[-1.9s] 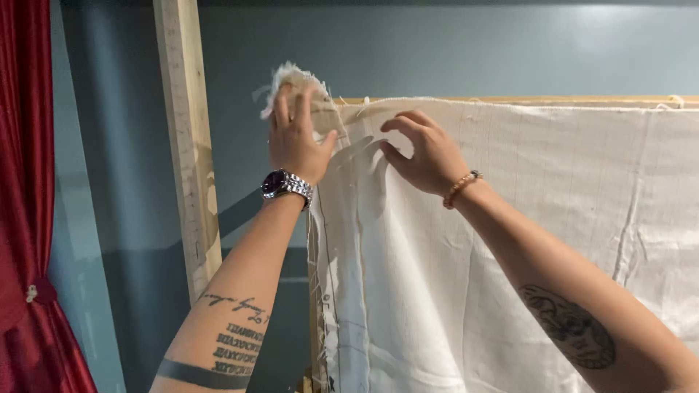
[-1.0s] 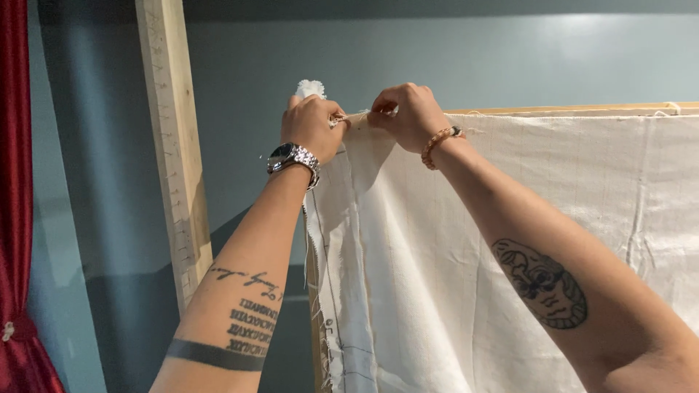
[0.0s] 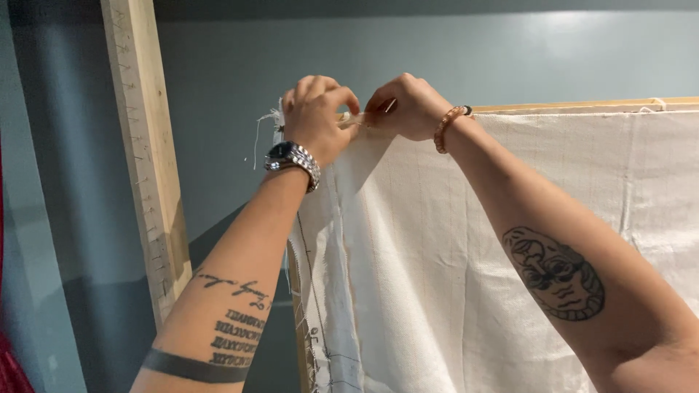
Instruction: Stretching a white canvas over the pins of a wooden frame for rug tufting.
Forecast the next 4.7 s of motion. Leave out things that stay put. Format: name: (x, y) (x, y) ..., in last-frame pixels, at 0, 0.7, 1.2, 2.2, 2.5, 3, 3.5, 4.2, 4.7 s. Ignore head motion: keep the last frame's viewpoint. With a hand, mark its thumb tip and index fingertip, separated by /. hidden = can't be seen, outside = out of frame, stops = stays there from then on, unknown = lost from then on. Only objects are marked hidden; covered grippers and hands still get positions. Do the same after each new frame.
white canvas cloth: (481, 257) (496, 254) (507, 256) (516, 255) (523, 252) (530, 253) (535, 253) (546, 251) (550, 248)
left hand: (356, 128)/(355, 116) (389, 120)/(385, 124) (395, 136)/(395, 124) (419, 122)/(413, 124) (415, 124)/(415, 124) (427, 124)/(424, 124) (444, 120)/(438, 122) (453, 129)/(463, 109) (463, 124)/(476, 101)
right hand: (367, 121)/(365, 116) (395, 114)/(393, 118) (415, 116)/(410, 107) (425, 119)/(427, 112) (430, 119)/(425, 110) (447, 119)/(442, 113) (464, 104)/(462, 116) (482, 110)/(479, 113) (488, 114)/(480, 114)

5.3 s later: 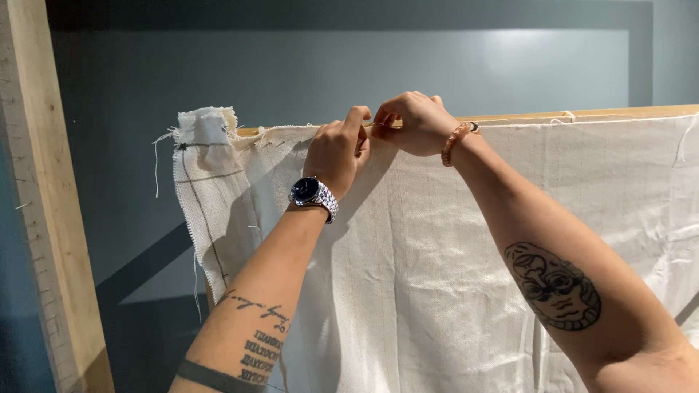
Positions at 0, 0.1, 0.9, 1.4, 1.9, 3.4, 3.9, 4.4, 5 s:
white canvas cloth: (442, 259) (443, 259) (444, 260) (446, 259) (451, 261) (455, 260) stops
left hand: (364, 141)/(368, 119) (365, 143)/(369, 118) (371, 142)/(382, 116) (384, 142)/(390, 114) (390, 141)/(400, 115) (412, 142)/(421, 112) (420, 145)/(434, 112) (425, 140)/(434, 111) (430, 147)/(447, 113)
right hand: (378, 134)/(376, 134) (376, 134)/(377, 134) (393, 135)/(389, 134) (405, 118)/(407, 128) (413, 135)/(411, 137) (427, 131)/(430, 133) (444, 134)/(444, 137) (440, 134)/(442, 136) (456, 134)/(456, 138)

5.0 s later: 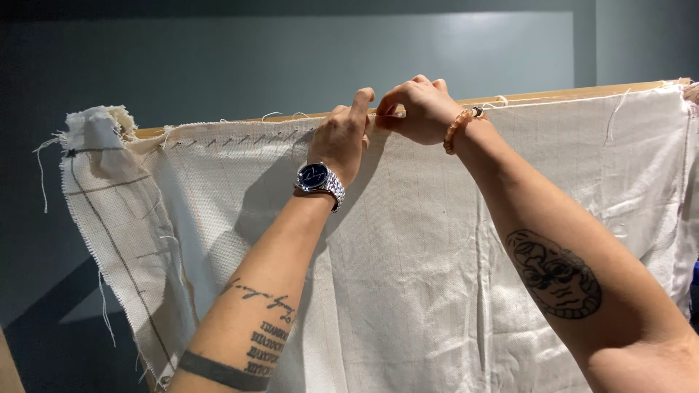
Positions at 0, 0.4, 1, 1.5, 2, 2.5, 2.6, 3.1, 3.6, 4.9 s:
white canvas cloth: (391, 251) (392, 249) (396, 248) (399, 252) (386, 248) (377, 249) (376, 248) (376, 245) (380, 245) (413, 236)
left hand: (361, 136)/(370, 101) (362, 129)/(370, 96) (376, 129)/(385, 92) (375, 129)/(379, 95) (376, 128)/(394, 96) (371, 123)/(386, 99) (368, 125)/(386, 99) (376, 121)/(383, 95) (387, 129)/(395, 96) (413, 128)/(426, 96)
right hand: (381, 122)/(382, 126) (381, 119)/(383, 123) (393, 119)/(392, 124) (394, 119)/(393, 124) (398, 117)/(399, 118) (394, 113)/(397, 123) (392, 114)/(396, 121) (387, 116)/(395, 119) (413, 116)/(410, 122) (434, 117)/(437, 121)

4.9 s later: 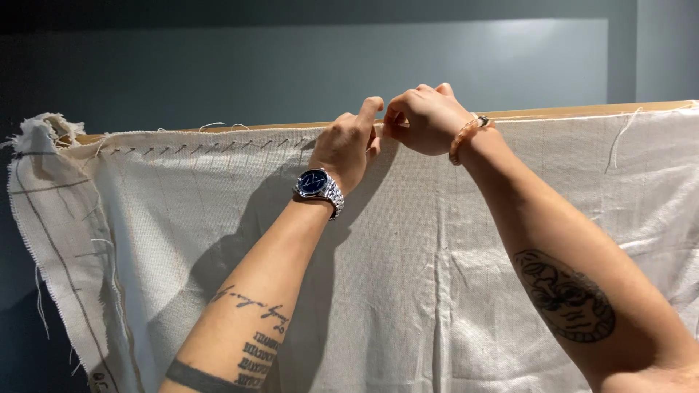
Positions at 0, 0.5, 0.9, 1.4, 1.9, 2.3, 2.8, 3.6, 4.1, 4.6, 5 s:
white canvas cloth: (360, 257) (363, 259) (370, 262) (366, 270) (375, 267) (382, 260) (384, 256) (390, 250) (393, 252) stops
left hand: (371, 142)/(380, 109) (386, 141)/(396, 107) (394, 137)/(404, 107) (394, 125)/(415, 110) (413, 141)/(424, 107) (421, 146)/(434, 105) (424, 139)/(434, 100) (438, 133)/(448, 100) (447, 135)/(464, 97) (450, 132)/(463, 102) (456, 131)/(472, 100)
right hand: (390, 132)/(396, 136) (411, 132)/(414, 136) (422, 128)/(420, 134) (424, 130)/(422, 136) (440, 128)/(436, 130) (443, 132)/(442, 133) (441, 127)/(449, 129) (463, 126)/(463, 127) (472, 131)/(473, 129) (472, 128)/(478, 129) (487, 127)/(496, 129)

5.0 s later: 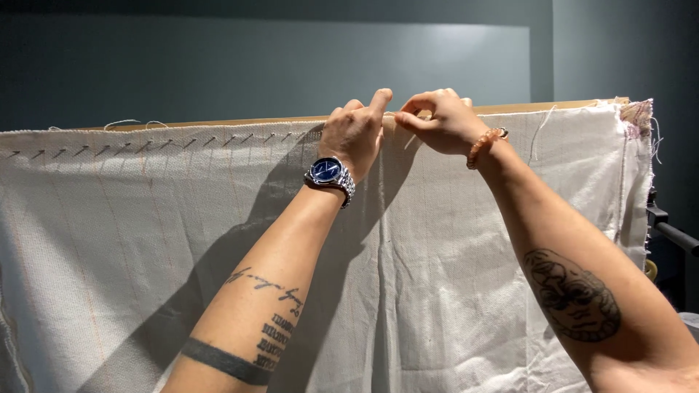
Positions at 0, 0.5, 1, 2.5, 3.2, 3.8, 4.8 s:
white canvas cloth: (323, 255) (319, 258) (316, 258) (321, 254) (326, 253) (332, 249) (350, 244)
left hand: (379, 129)/(389, 98) (366, 127)/(373, 94) (368, 136)/(373, 103) (374, 128)/(384, 109) (386, 131)/(382, 126) (395, 130)/(399, 123) (408, 121)/(420, 98)
right hand: (406, 125)/(415, 127) (382, 128)/(391, 128) (379, 130)/(381, 113) (390, 129)/(392, 125) (396, 120)/(404, 121) (415, 120)/(417, 126) (430, 123)/(432, 126)

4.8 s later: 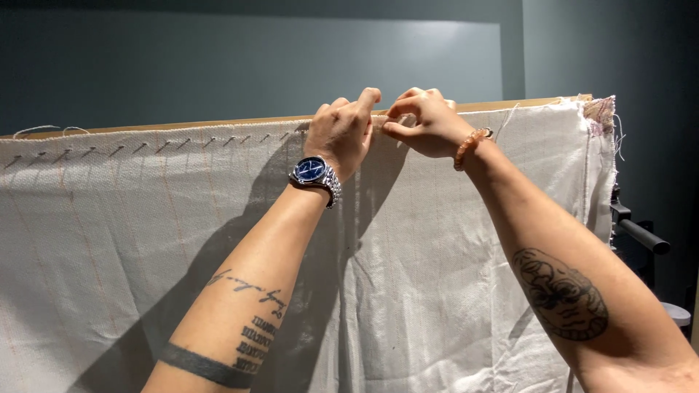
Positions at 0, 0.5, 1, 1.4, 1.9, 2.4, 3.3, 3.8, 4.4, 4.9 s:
white canvas cloth: (306, 255) (326, 255) (328, 249) (325, 241) (317, 237) (334, 237) (360, 238) (365, 234) (372, 234) (378, 231)
left hand: (365, 124)/(375, 101) (370, 131)/(375, 122) (385, 128)/(388, 131) (383, 135)/(386, 128) (389, 134)/(387, 130) (389, 131)/(401, 126) (418, 126)/(421, 127) (418, 129)/(422, 126) (431, 130)/(433, 125) (436, 131)/(447, 112)
right hand: (385, 127)/(388, 129) (387, 121)/(393, 127) (402, 128)/(405, 130) (399, 124)/(408, 130) (407, 118)/(409, 122) (419, 124)/(423, 126) (446, 124)/(444, 126) (436, 120)/(443, 118) (457, 122)/(458, 126) (464, 108)/(469, 116)

